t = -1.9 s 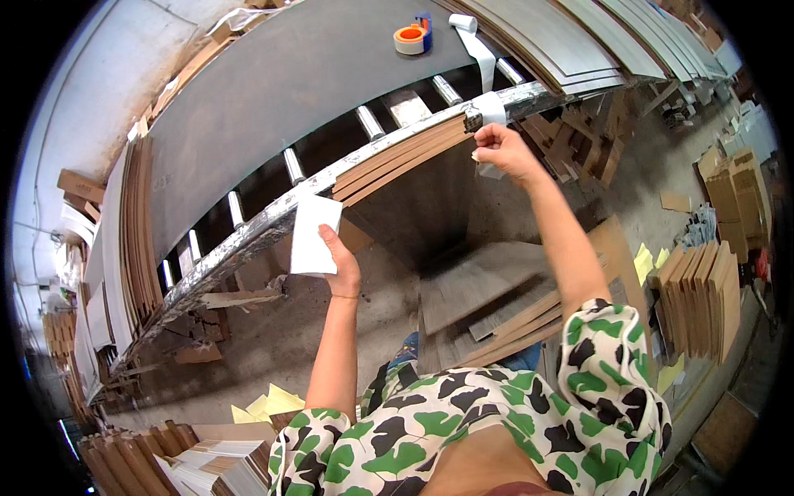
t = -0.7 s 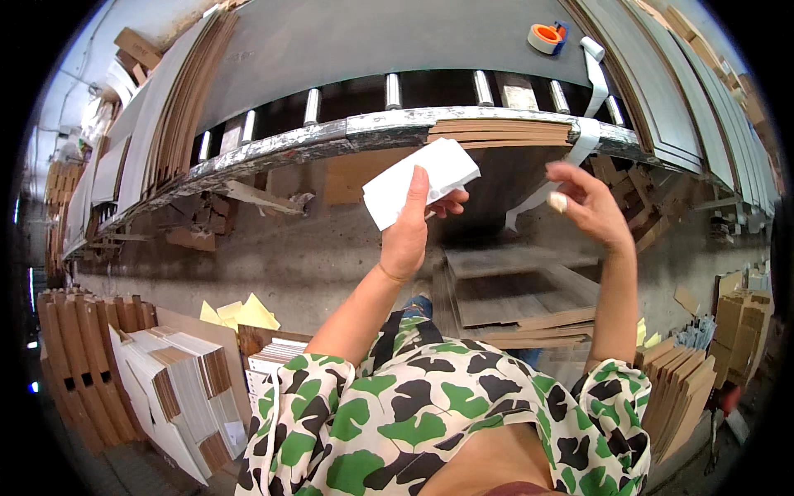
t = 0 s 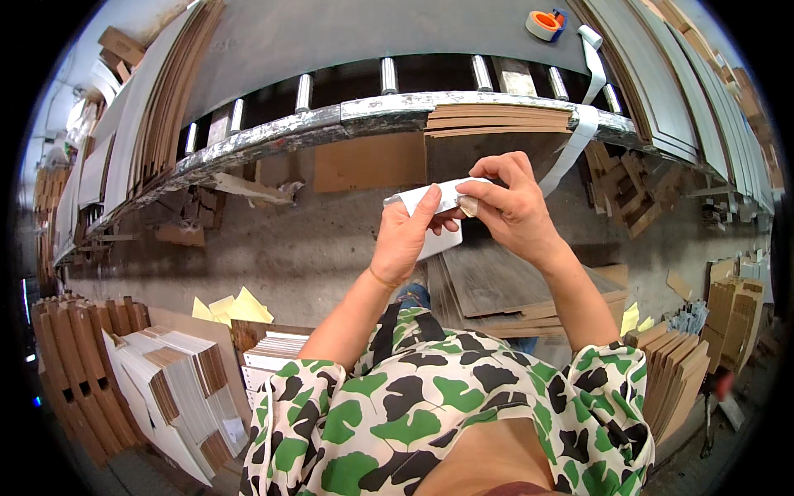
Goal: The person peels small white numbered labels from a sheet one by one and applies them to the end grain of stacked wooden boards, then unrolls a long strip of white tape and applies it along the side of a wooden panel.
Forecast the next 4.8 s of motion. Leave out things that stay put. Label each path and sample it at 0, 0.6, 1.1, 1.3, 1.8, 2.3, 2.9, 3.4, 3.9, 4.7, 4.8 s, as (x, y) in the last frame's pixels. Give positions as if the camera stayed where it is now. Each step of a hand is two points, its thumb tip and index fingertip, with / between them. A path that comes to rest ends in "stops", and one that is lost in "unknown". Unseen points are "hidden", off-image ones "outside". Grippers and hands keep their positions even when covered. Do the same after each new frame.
white sheet of numbered labels: (434, 208) (438, 206) (375, 156) (369, 144) (378, 178) (366, 168) (440, 207) (534, 255) (475, 240) (463, 201) (463, 200)
thin grey wooden board: hidden hidden (491, 169) (491, 169) (495, 172) (517, 241) hidden hidden hidden hidden hidden
thin grey wooden board: hidden hidden hidden hidden hidden (505, 201) (501, 284) stops
left hand: (434, 192)/(455, 201) (440, 198)/(452, 211) (376, 159)/(394, 162) (383, 145)/(399, 149) (357, 164)/(381, 164) (364, 187)/(386, 175) (454, 261)/(458, 244) (444, 243)/(439, 179) (458, 226)/(449, 165) (459, 234)/(464, 218) (461, 236)/(466, 218)
right hand: (473, 206)/(467, 190) (468, 219)/(467, 213) (533, 143)/(537, 142) (542, 144)/(553, 145) (570, 142)/(574, 145) (573, 222)/(562, 207) (493, 190)/(471, 158) (540, 211)/(504, 194) (566, 151)/(557, 144) (498, 228)/(495, 205) (491, 232)/(489, 212)

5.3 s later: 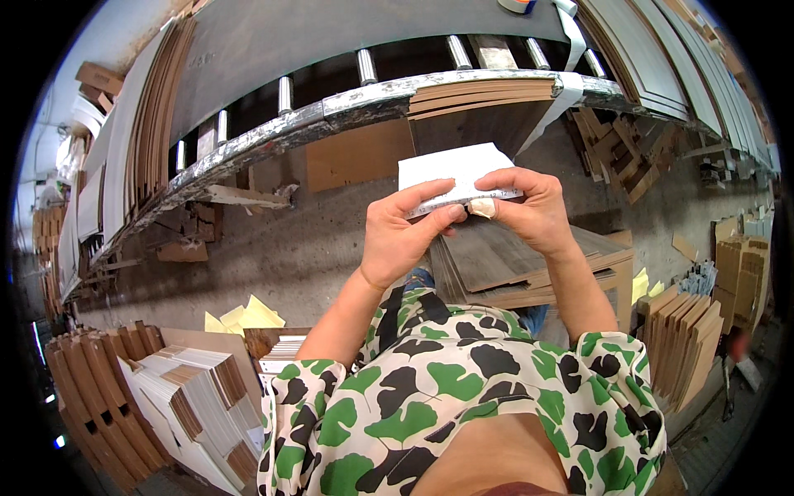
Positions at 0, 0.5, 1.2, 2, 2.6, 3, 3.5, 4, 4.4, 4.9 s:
white sheet of numbered labels: (457, 177) (461, 241) (458, 219) (451, 239) (334, 163) (359, 137) (413, 161) (361, 140) (410, 167) (395, 162)
thin grey wooden board: hidden hidden hidden hidden (474, 149) (474, 149) (502, 190) (513, 247) stops
thin grey wooden board: hidden hidden hidden hidden hidden hidden hidden hidden (490, 132) (483, 115)
left hand: (457, 210)/(455, 186) (434, 200)/(441, 196) (421, 203)/(431, 193) (439, 222)/(454, 205) (411, 135)/(364, 135) (410, 120)/(376, 126) (418, 142)/(379, 133) (405, 122)/(377, 123) (417, 147)/(386, 130) (421, 154)/(386, 138)
right hand: (482, 204)/(478, 188) (493, 193)/(492, 187) (503, 192)/(501, 190) (450, 228)/(448, 220) (533, 116)/(533, 115) (539, 113)/(548, 119) (540, 110)/(548, 102) (552, 111)/(560, 115) (552, 104)/(559, 99) (548, 108)/(553, 103)

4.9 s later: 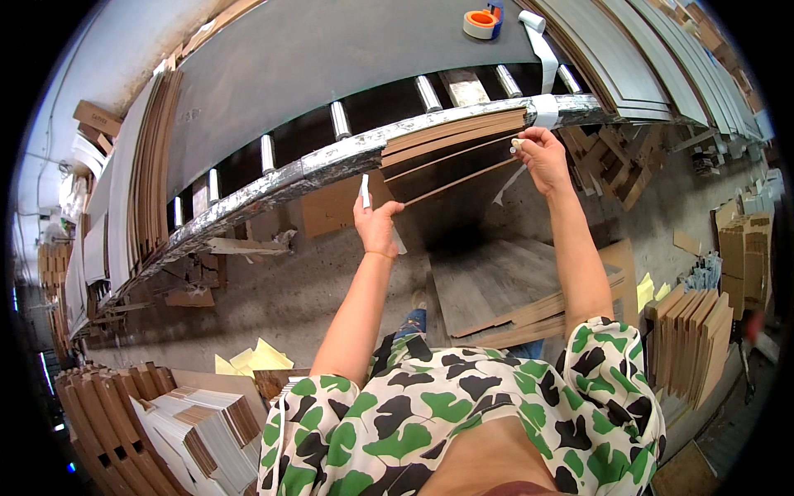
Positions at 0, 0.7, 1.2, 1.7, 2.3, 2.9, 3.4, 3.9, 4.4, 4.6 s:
white sheet of numbered labels: (376, 213) (342, 197) (364, 210) (370, 219) (398, 241) (385, 248) (405, 263) (366, 235) (336, 187) (341, 185)
thin grey wooden board: (462, 184) (493, 288) hidden hidden hidden hidden hidden hidden hidden hidden
thin grey wooden board: (453, 159) (450, 175) (478, 254) (499, 287) hidden hidden hidden hidden hidden hidden
thin grey wooden board: hidden hidden (456, 179) (479, 203) (488, 287) stops
left hand: (399, 204)/(366, 190) (383, 171)/(353, 176) (386, 166)/(354, 173) (403, 217)/(371, 202) (404, 270)/(400, 247) (407, 264)/(412, 248) (401, 257)/(410, 245) (366, 219)/(338, 209) (384, 162)/(351, 170) (386, 165)/(351, 166)
right hand: (519, 140)/(524, 133) (509, 142)/(521, 141) (505, 139)/(510, 132) (555, 135)/(559, 136) (431, 205)/(416, 238) (423, 264)/(408, 255) (422, 265)/(417, 256) (477, 175)/(464, 172) (496, 141)/(502, 140) (509, 140)/(520, 145)

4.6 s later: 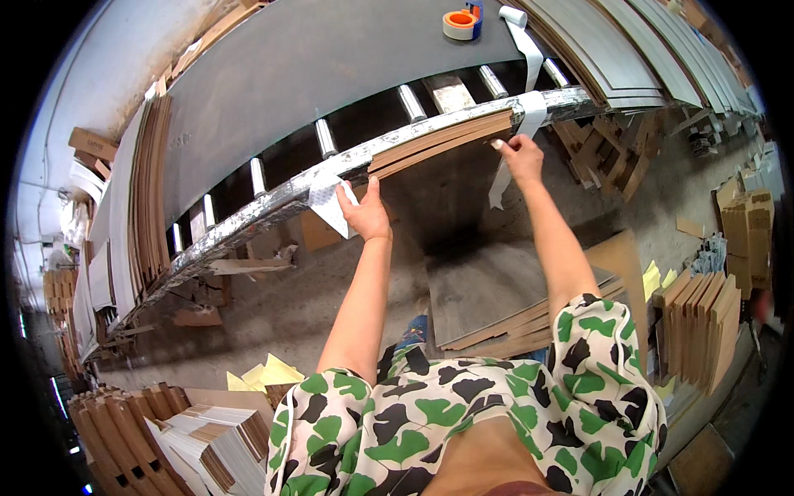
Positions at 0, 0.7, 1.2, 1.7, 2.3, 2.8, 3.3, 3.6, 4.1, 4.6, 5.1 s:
white sheet of numbered labels: (330, 205) (332, 202) (333, 201) (342, 201) (335, 201) (350, 210) (385, 298) (367, 271) (363, 270) (372, 279) (329, 202)
thin grey wooden board: (443, 188) (447, 207) (484, 292) hidden hidden hidden hidden hidden hidden hidden hidden
thin grey wooden board: hidden hidden (444, 189) (460, 202) (486, 293) hidden hidden hidden hidden hidden hidden
thin grey wooden board: hidden hidden hidden hidden (447, 188) (453, 220) (480, 293) stops
left hand: (373, 180)/(340, 184) (377, 173)/(346, 182) (377, 176)/(345, 178) (393, 209)/(353, 181) (378, 174)/(344, 178) (394, 222)/(353, 198) (372, 283)/(370, 261) (382, 287)/(381, 270) (385, 283)/(389, 273) (361, 257)/(344, 241) (377, 174)/(341, 176)
right hand: (497, 142)/(509, 145) (487, 147)/(496, 142) (482, 141)/(491, 140) (498, 136)/(504, 130) (492, 140)/(500, 134) (487, 163)/(485, 156) (401, 214)/(392, 214) (413, 245)/(405, 230) (410, 271)/(405, 265) (445, 199)/(447, 197) (487, 139)/(491, 137)

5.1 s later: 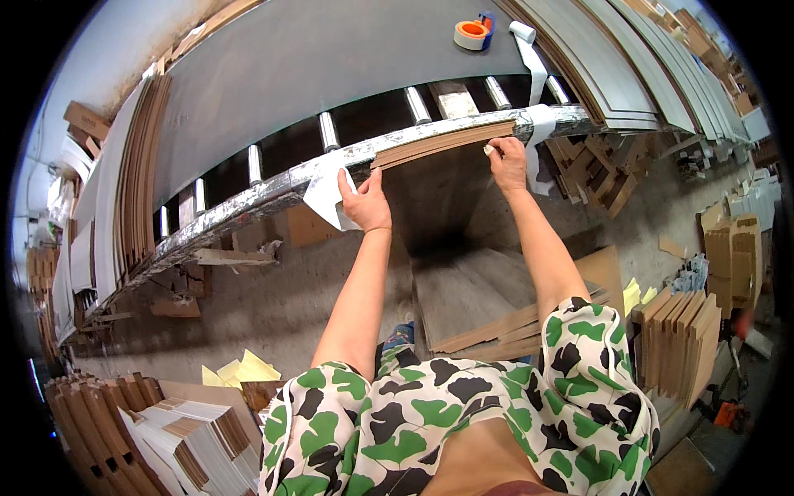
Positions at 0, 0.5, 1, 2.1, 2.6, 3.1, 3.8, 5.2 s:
white sheet of numbered labels: (329, 196) (327, 198) (332, 203) (367, 252) (370, 263) (368, 194) (369, 194) (381, 229)
thin grey wooden board: hidden hidden hidden hidden (446, 187) (446, 187) (464, 242) hidden
left hand: (380, 172)/(343, 171) (381, 181)/(348, 174) (389, 198)/(356, 183) (387, 245)/(416, 248) (396, 243)/(418, 258) (408, 194)/(396, 182) (408, 190)/(403, 183) (414, 239)/(432, 240)
right hand: (489, 149)/(492, 147) (493, 169)/(489, 148) (490, 190)/(478, 161) (418, 229)/(413, 237) (428, 261)/(424, 258) (484, 152)/(486, 151) (495, 149)/(500, 141) (467, 215)/(454, 191)

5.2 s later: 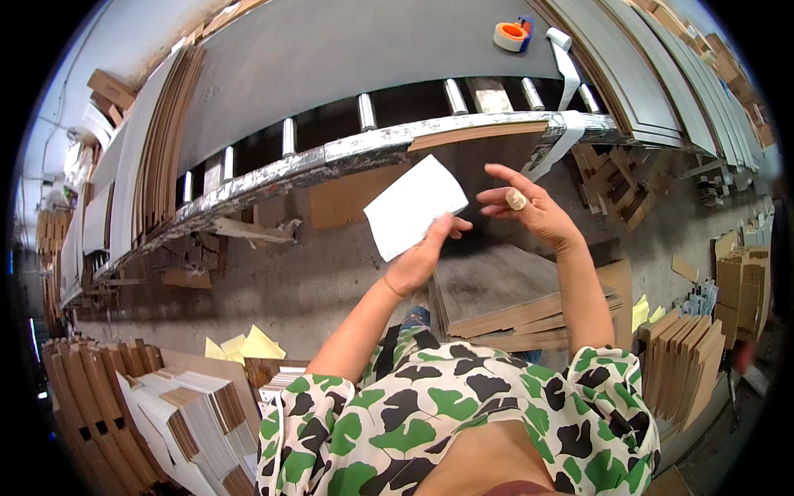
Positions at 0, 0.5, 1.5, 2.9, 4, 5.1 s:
white sheet of numbered labels: (414, 207) (448, 218) (434, 232) (442, 255) (329, 161) (351, 138)
thin grey wooden board: (478, 167) (478, 167) (478, 167) (478, 167) (478, 167) (512, 184)
left hand: (447, 219)/(462, 223) (425, 249)/(414, 213) (433, 244)/(431, 223) (422, 239)/(426, 226) (389, 167)/(349, 157) (413, 166)/(380, 147)
right hand: (499, 201)/(487, 179) (482, 206)/(476, 193) (459, 231)/(452, 217) (474, 223)/(473, 207) (512, 149)/(512, 146) (522, 137)/(526, 130)

